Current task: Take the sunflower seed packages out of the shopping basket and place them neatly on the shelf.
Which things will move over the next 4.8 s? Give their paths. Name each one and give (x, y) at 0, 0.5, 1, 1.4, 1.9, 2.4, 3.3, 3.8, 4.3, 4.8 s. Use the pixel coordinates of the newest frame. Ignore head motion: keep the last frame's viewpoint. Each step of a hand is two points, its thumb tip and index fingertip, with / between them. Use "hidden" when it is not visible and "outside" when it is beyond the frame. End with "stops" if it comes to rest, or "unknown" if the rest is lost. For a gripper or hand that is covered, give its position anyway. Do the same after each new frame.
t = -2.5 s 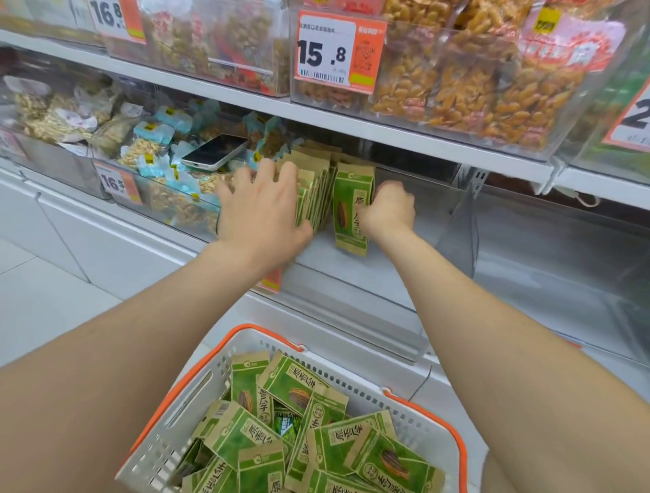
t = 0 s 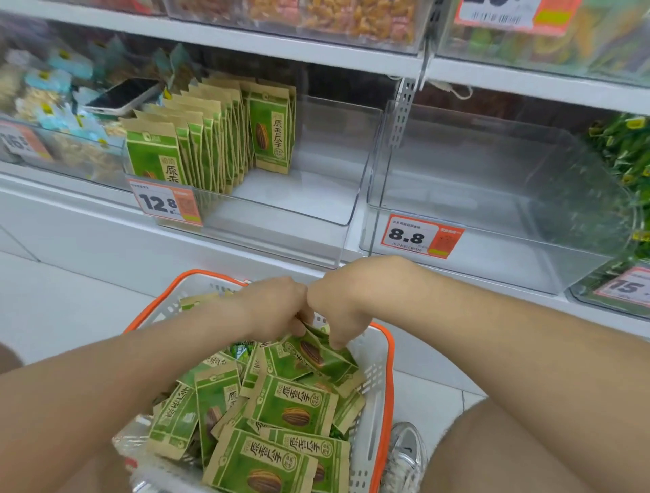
green sunflower seed packet: (325, 358) (283, 257) (252, 155) (268, 151) (252, 121) (267, 121) (255, 124) (251, 120) stops
green sunflower seed packet: (284, 361) (284, 361) (284, 361) (284, 361) (284, 361) (284, 361) (284, 361) (284, 361) (284, 361) (309, 348)
left hand: (301, 326)/(305, 323) (240, 231)/(253, 235) (208, 169)/(218, 175) (253, 191)/(243, 159) (247, 166)/(231, 127) (214, 153)/(188, 108) (211, 143)/(200, 97) (250, 258)/(233, 265) (265, 369)/(296, 324) (289, 351)/(290, 338)
right hand: (331, 344)/(332, 324) (246, 266)/(265, 226) (255, 119)/(313, 77) (274, 112)/(301, 135) (273, 100)/(266, 119) (276, 115)/(287, 116) (271, 147)/(281, 148) (264, 231)/(294, 227) (311, 315)/(330, 319) (317, 308)/(329, 315)

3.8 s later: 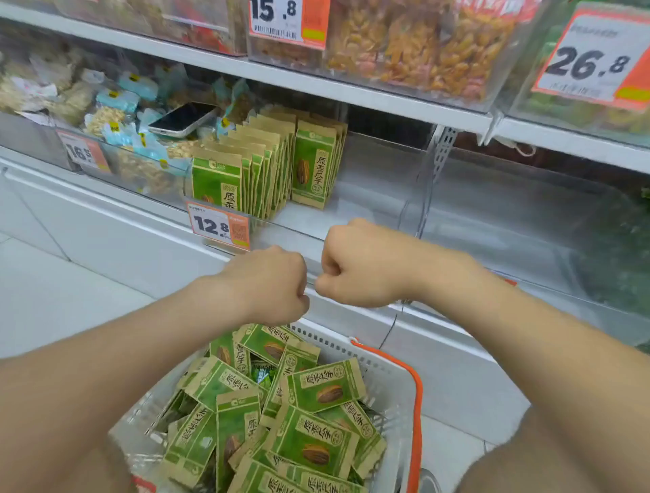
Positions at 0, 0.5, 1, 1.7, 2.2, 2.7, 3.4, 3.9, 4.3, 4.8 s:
green sunflower seed packet: (325, 386) (325, 386) (340, 390) (299, 266) (308, 208) (318, 173) (308, 172) stops
left hand: (300, 295)/(284, 301) (294, 407)/(326, 361) (320, 391)/(322, 376) (306, 184)/(285, 200) (276, 133)/(282, 179) (260, 193)/(255, 154) (264, 188)/(267, 149) (301, 285)/(288, 281) (291, 434)/(284, 412) (303, 413)/(290, 420)
right hand: (324, 274)/(357, 275) (355, 359)/(375, 366) (362, 354)/(377, 363) (292, 264)/(313, 271) (322, 176)/(314, 190) (326, 175)/(341, 166) (314, 179)/(352, 169) (308, 212)/(316, 221) (361, 374)/(377, 370) (365, 385)/(380, 384)

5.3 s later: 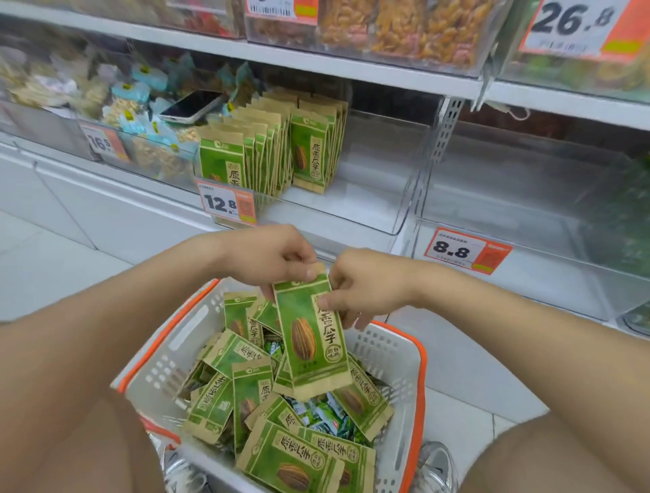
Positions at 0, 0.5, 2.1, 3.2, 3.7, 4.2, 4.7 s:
green sunflower seed packet: (310, 333) (311, 217) (306, 159) (301, 152) stops
green sunflower seed packet: (289, 465) (289, 465) (289, 465) (289, 465) (309, 458) (319, 306) (328, 189)
left hand: (316, 274)/(306, 289) (292, 143)/(296, 198) (262, 179)/(256, 131) (293, 423)/(284, 415) (301, 435)/(302, 417) (323, 277)/(319, 268) (317, 174)/(315, 183)
right hand: (320, 301)/(339, 313) (329, 184)/(332, 204) (309, 147)/(332, 147) (348, 356)/(363, 357) (350, 343)/(361, 352) (300, 308)/(308, 263) (331, 175)/(336, 166)

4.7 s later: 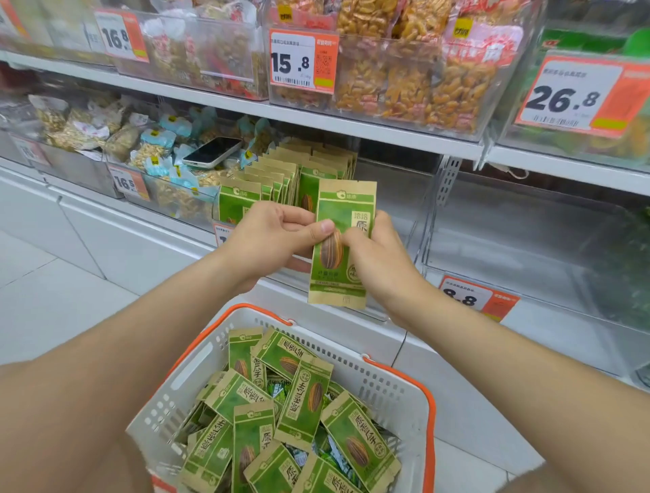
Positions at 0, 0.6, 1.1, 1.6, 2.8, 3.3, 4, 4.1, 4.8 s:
green sunflower seed packet: (342, 244) (326, 196) (309, 204) (310, 203) (310, 203) (310, 203) (310, 203) hidden hidden
green sunflower seed packet: (304, 401) (304, 401) (304, 401) (304, 401) (320, 390) (326, 389) (315, 235) (315, 226) (304, 211)
left hand: (330, 226)/(328, 233) (266, 211)/(259, 180) (263, 223)/(261, 185) (302, 245)/(284, 246) (298, 402)/(296, 370) (320, 365)/(334, 359) (295, 186)/(300, 205) (292, 175)/(296, 193) (277, 227)/(256, 175)
right hand: (343, 227)/(348, 218) (334, 193)/(341, 187) (316, 203)/(332, 210) (319, 230)/(330, 240) (351, 375)/(352, 371) (341, 353)/(364, 350) (330, 226)/(327, 242) (329, 215)/(326, 230) (315, 212)/(325, 212)

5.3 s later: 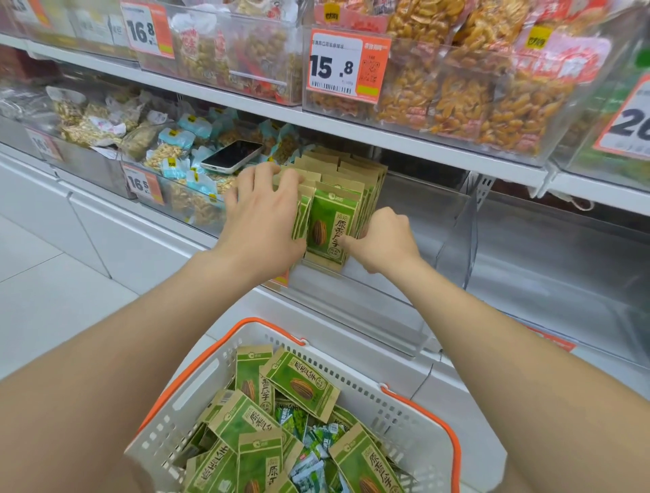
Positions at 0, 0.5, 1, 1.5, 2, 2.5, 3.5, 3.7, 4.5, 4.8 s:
green sunflower seed packet: outside outside outside outside (378, 468) (366, 246) (329, 232) stops
left hand: (302, 241)/(297, 183) (324, 392)/(318, 383) outside outside (354, 370)/(365, 379) (333, 207)/(335, 221) (290, 206)/(300, 177) (291, 210)/(300, 187) (307, 418)/(299, 406) (265, 448)/(271, 446)
right hand: (341, 233)/(366, 246) (357, 375)/(371, 374) (393, 434)/(409, 440) (393, 427)/(410, 435) (378, 395)/(393, 403) (384, 215)/(378, 238) (343, 230)/(358, 232) (334, 229)/(351, 240) (367, 404)/(374, 405) (355, 454)/(360, 450)

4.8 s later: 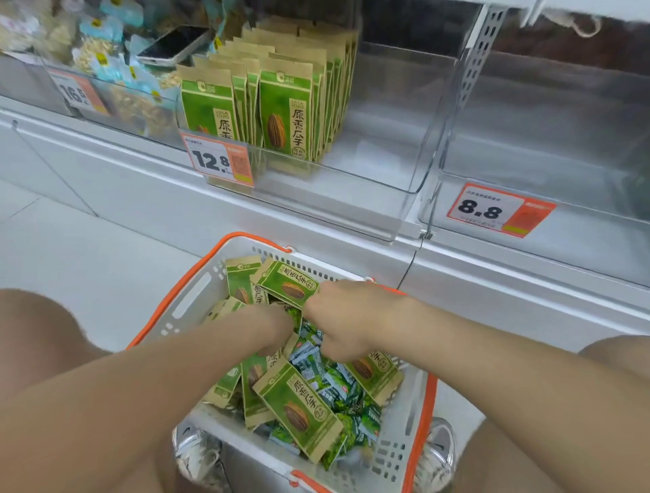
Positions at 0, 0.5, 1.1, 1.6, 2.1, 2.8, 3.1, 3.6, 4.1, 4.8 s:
green sunflower seed packet: (257, 378) (271, 343) (297, 213) (296, 100) (281, 101) (269, 106) stops
left hand: (260, 339)/(267, 338) (266, 306)/(270, 309) (279, 153)/(292, 182) (247, 87)/(259, 129) (257, 135)/(219, 53) (248, 110)/(230, 69) (282, 238)/(268, 229) (258, 292)/(264, 264) (286, 285)/(284, 279) (274, 243)/(295, 250)
right hand: (335, 331)/(338, 326) (330, 311)/(332, 305) (309, 182)/(311, 177) (314, 103)/(326, 89) (299, 122)/(306, 110) (306, 119)/(320, 129) (293, 234)/(300, 236) (327, 290)/(326, 286) (321, 290)/(329, 288) (334, 265)/(343, 262)

